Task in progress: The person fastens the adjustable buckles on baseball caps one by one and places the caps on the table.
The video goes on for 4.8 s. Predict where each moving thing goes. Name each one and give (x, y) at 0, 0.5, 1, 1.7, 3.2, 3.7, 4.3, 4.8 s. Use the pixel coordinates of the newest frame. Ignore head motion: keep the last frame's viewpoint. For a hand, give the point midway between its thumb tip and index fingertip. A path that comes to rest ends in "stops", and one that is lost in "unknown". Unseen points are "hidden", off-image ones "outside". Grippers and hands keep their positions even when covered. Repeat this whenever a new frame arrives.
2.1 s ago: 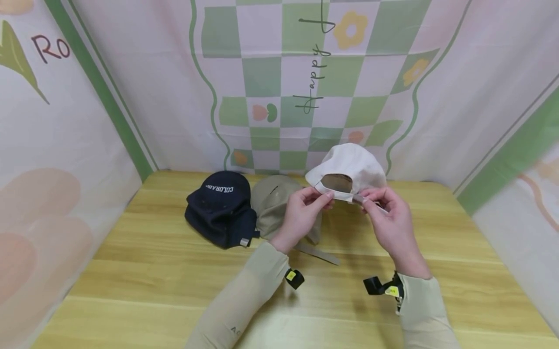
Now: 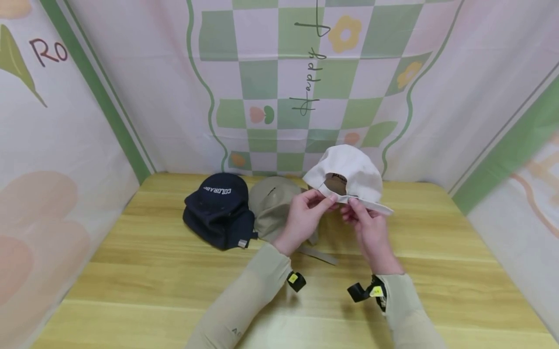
white baseball cap: (345, 174) (344, 173) (343, 175) (343, 175) (344, 182) (346, 188) (351, 196) (360, 199)
left hand: (346, 198) (335, 186) (333, 188) (333, 187) (318, 176) (325, 180) (333, 181) (336, 187)
right hand: (359, 200) (359, 199) (358, 200) (359, 198) (370, 198) (392, 192) (397, 194) (405, 197)

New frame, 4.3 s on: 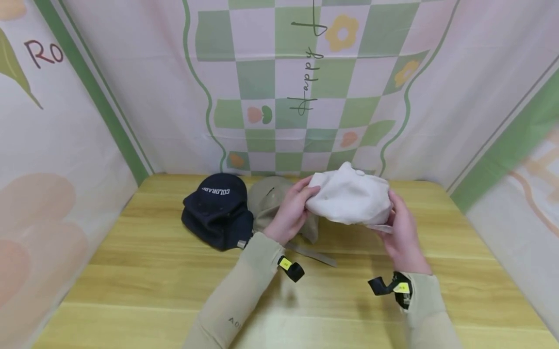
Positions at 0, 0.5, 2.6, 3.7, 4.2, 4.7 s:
white baseball cap: (349, 196) (358, 198) (392, 214) (395, 221) stops
left hand: (331, 180) (334, 187) (369, 218) (375, 225) (374, 227) (369, 214)

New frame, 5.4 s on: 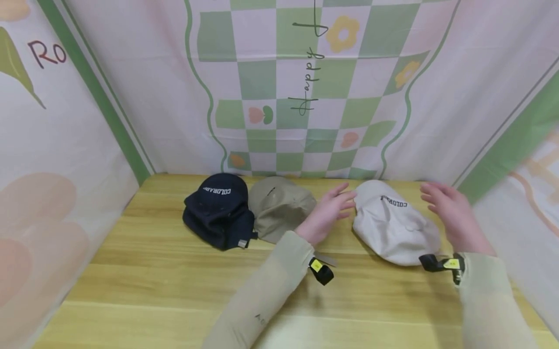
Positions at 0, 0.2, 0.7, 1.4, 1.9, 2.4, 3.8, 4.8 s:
khaki baseball cap: (282, 208) (282, 208) (282, 208) (282, 208) (282, 208) (282, 208) (287, 208) (295, 204)
left hand: (365, 188) (359, 180) (334, 164) (296, 157) (279, 161) (275, 176) (276, 189) (281, 194)
right hand: (434, 183) (424, 180) (407, 175) (386, 181) (373, 185) (360, 192) (330, 207) (331, 209)

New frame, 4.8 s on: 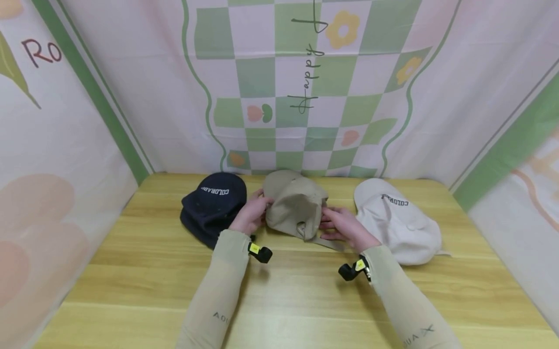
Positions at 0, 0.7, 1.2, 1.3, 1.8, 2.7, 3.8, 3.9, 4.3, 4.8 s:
khaki baseball cap: (294, 204) (301, 197) (303, 194) (303, 193) (303, 194) (304, 189) (304, 177) (305, 176) stops
left hand: (281, 194) (290, 194) (293, 198) (294, 199) (286, 201) (286, 190) (289, 179) stops
right hand: (331, 209) (337, 203) (337, 199) (337, 197) (340, 195) (341, 199) (341, 193) (341, 194) (341, 199) (342, 200)

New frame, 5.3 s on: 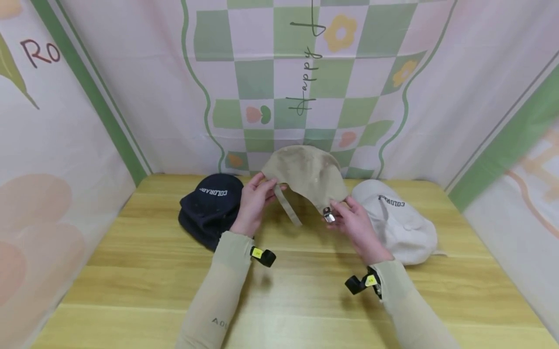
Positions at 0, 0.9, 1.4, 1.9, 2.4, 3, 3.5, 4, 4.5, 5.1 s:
left hand: (288, 176) (286, 175) (290, 178) (297, 184) (298, 187) (300, 188) (297, 195) (297, 197) (299, 197) (302, 196)
right hand: (342, 202) (338, 210) (334, 213) (333, 212) (335, 209) (340, 201) (338, 199) stops

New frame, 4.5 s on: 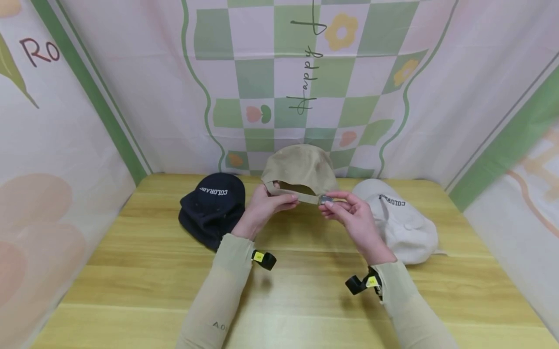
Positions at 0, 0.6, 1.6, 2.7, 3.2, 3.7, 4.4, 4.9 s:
left hand: (300, 196) (303, 196) (311, 195) (311, 197) (312, 198) (313, 198) (318, 199) (320, 196)

